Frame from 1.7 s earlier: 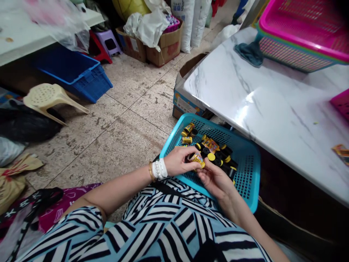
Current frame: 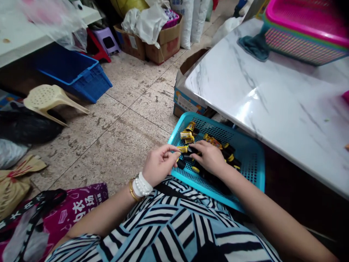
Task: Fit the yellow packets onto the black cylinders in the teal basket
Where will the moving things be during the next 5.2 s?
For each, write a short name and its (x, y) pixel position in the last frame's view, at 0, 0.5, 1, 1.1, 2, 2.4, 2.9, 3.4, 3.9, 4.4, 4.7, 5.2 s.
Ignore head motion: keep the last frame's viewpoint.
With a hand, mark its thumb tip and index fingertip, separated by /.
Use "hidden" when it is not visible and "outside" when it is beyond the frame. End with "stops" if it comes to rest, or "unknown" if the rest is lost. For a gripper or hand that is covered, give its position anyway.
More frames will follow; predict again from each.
black cylinder with yellow cap: hidden hidden (207, 160) (210, 163) (239, 160) (247, 155) (237, 145) (236, 149) (236, 155) (232, 159) (227, 160) (218, 156)
yellow printed packet sleeve: hidden hidden hidden hidden hidden hidden hidden hidden (217, 152) (214, 150) (212, 151) (205, 153)
left hand: (180, 154)/(180, 154) (184, 167)/(182, 165) (200, 166)/(201, 157) (199, 164)/(199, 156) (217, 140)/(215, 138) (217, 139)/(214, 135) (216, 133)/(214, 132) (214, 153)/(209, 154) (218, 152)/(212, 155) (209, 149)/(209, 155) (210, 151)/(209, 152) (207, 152)/(202, 157)
right hand: (191, 152)/(189, 143) (208, 162)/(205, 157) (208, 164)/(206, 158) (211, 165)/(209, 159) (229, 154)/(228, 156) (236, 150)/(234, 153) (230, 140)/(227, 138) (219, 142)/(218, 139) (223, 147)/(223, 151) (220, 149)/(218, 160) (216, 152)/(214, 161) (212, 156)/(209, 150)

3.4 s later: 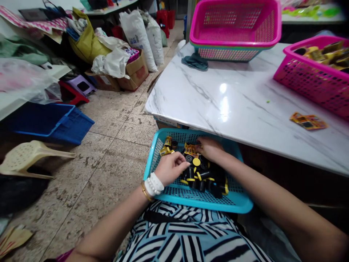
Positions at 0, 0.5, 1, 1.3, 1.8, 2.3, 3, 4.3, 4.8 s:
black cylinder with yellow cap: (210, 152) (207, 159) (204, 165) (201, 168) (194, 165) (199, 161) (193, 168) (190, 174) (187, 177)
yellow printed packet sleeve: hidden (191, 162) (186, 161) (184, 163) (182, 167) (185, 166) (183, 167) (188, 174) (186, 176)
left hand: (190, 164)/(186, 165) (189, 162)/(188, 166) (177, 164)/(182, 168) (181, 165)/(183, 164) (181, 165)/(180, 171) (183, 164)/(182, 166) (180, 163)/(183, 167) (193, 180)/(195, 171) (187, 177)/(190, 173)
right hand: (198, 148)/(197, 145) (193, 156)/(197, 158) (191, 159)/(195, 169) (188, 163)/(191, 171) (188, 167)/(185, 162) (202, 163)/(199, 153) (191, 171)/(194, 164) (196, 183)/(197, 174) (191, 183)/(192, 175)

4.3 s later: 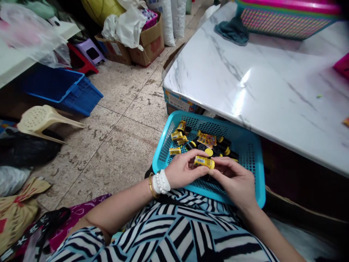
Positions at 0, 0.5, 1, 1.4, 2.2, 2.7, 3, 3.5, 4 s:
black cylinder with yellow cap: (204, 162) (200, 164) (201, 169) (201, 172) (199, 176) (199, 177) (206, 172) hidden hidden
yellow printed packet sleeve: (202, 162) (199, 164) (200, 168) (201, 171) (199, 176) (199, 176) (204, 171) hidden hidden
left hand: (209, 169)/(210, 160) (202, 165)/(203, 161) (200, 162)/(198, 167) (203, 160)/(198, 171) (204, 161)/(199, 174) (206, 159)/(200, 175) (195, 163)/(189, 160) (184, 166)/(179, 168) (185, 166)/(176, 166)
right hand: (209, 172)/(213, 163) (204, 171)/(205, 164) (206, 172)/(203, 162) (206, 175)/(207, 170) (205, 182)/(204, 178) (203, 184)/(202, 182) (212, 174)/(210, 171) (202, 158)/(198, 154) (205, 162)/(197, 157)

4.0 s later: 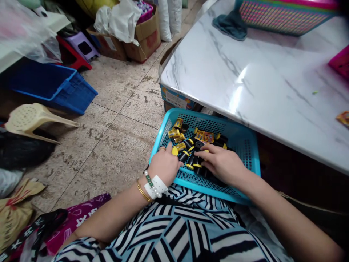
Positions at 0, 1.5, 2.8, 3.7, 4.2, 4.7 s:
yellow printed packet sleeve: hidden hidden hidden (221, 155) (214, 154) (208, 156)
left hand: (183, 164)/(174, 165) (210, 143)/(204, 142) (205, 144)/(203, 146) (210, 153)/(208, 164) (208, 156)/(209, 157) (202, 151)/(199, 157)
right hand: (203, 160)/(195, 155) (215, 164)/(208, 155) (218, 147)/(217, 138) (225, 150)/(222, 161) (219, 152)/(214, 160) (211, 157)/(212, 165)

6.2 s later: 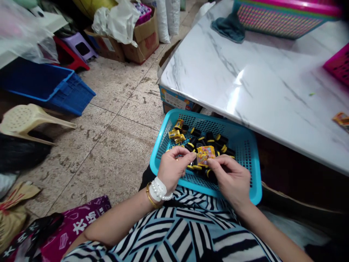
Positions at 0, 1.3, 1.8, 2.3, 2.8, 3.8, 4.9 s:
yellow printed packet sleeve: (205, 156) (191, 150) (197, 148) (199, 149) (201, 156) (206, 155) (202, 155)
black cylinder with yellow cap: hidden hidden (214, 145) (213, 149) (211, 157) (209, 157) (205, 156)
left hand: (198, 154)/(193, 158) (188, 149)/(184, 154) (195, 148)/(194, 149) (196, 147)/(193, 149) (201, 154)/(197, 149) (217, 159)/(215, 152) (209, 160)/(213, 153)
right hand: (209, 161)/(209, 166) (193, 133)/(192, 132) (218, 146)/(216, 138) (212, 152)/(218, 145) (211, 162)/(218, 152) (217, 166)/(217, 155) (211, 161)/(212, 154)

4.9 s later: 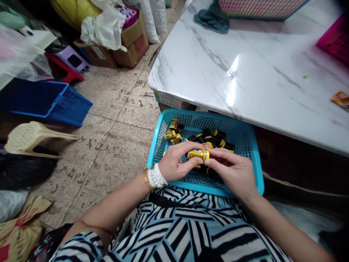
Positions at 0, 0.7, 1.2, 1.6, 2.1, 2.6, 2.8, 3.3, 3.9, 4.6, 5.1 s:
yellow printed packet sleeve: (196, 154) (194, 154) (194, 155) (199, 160) (196, 166) (195, 167) (194, 167) hidden hidden hidden hidden
black cylinder with yellow cap: (199, 155) (197, 155) (197, 155) (200, 161) (197, 168) (198, 170) (197, 170) hidden hidden hidden hidden
yellow printed packet sleeve: hidden hidden hidden hidden hidden hidden hidden (198, 151) (204, 150) (193, 154) (189, 157)
left hand: (204, 159)/(207, 151) (199, 152)/(202, 153) (199, 153)/(200, 153) (198, 152)/(197, 163) (198, 155)/(197, 168) (200, 159)/(196, 173) (200, 161)/(199, 173) (195, 159)/(197, 161) (197, 153)/(193, 152) (199, 150)/(195, 160) (188, 152)/(192, 157)
right hand: (206, 160)/(206, 151) (202, 162)/(203, 153) (200, 155)/(200, 159) (201, 168)/(202, 159) (205, 168)/(202, 163) (201, 172)/(199, 166) (201, 169)/(199, 166) (206, 145)/(204, 143) (211, 142)/(210, 140) (201, 151)/(204, 158) (205, 154)/(206, 165)

